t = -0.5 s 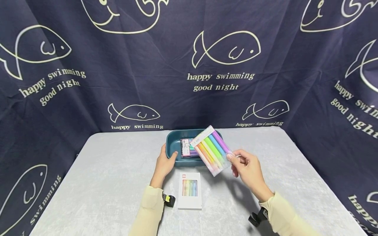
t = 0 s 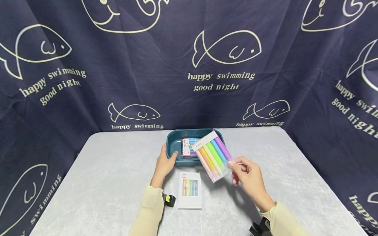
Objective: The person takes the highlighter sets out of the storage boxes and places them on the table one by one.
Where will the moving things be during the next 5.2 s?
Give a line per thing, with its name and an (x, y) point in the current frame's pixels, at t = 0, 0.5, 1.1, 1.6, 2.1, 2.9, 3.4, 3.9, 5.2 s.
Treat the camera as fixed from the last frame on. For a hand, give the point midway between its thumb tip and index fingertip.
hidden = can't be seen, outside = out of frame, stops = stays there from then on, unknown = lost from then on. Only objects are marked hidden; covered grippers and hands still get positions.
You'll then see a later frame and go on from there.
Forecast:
clear pack of rainbow highlighters: (213, 156) (214, 161) (218, 167) (222, 168) (223, 172) (222, 183) (220, 186) stops
right hand: (233, 165) (234, 171) (236, 178) (241, 181) (241, 186) (238, 197) (236, 200) stops

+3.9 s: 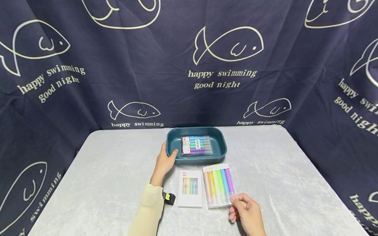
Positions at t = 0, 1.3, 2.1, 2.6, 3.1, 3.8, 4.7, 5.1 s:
right hand: (235, 200) (236, 202) (239, 202) (242, 192) (240, 170) (232, 150) (218, 135) (214, 134)

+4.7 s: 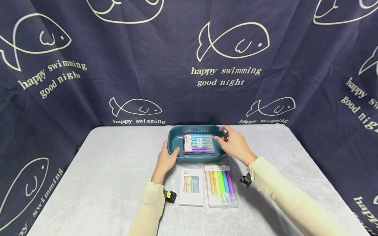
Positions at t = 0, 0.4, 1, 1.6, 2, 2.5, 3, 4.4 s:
right hand: (221, 134) (216, 132) (213, 133) (210, 135) (209, 137) (209, 141) stops

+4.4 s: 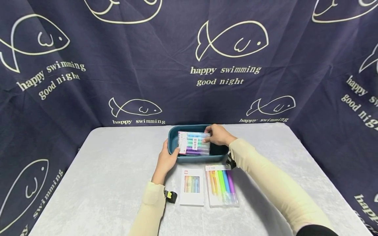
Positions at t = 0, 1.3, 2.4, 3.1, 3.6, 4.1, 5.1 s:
pack of blue, green and purple highlighters: (194, 144) (195, 143) (197, 137) (201, 133) (205, 132) (213, 130) (226, 138)
right hand: (207, 139) (209, 140) (212, 135) (218, 132) (222, 131) (230, 133) (246, 143)

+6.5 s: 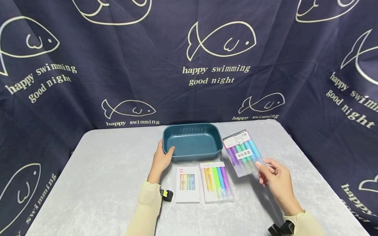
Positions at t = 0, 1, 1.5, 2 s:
pack of blue, green and purple highlighters: (243, 153) (247, 170) (246, 174) (246, 176)
right hand: (261, 165) (264, 181) (263, 184) (263, 189)

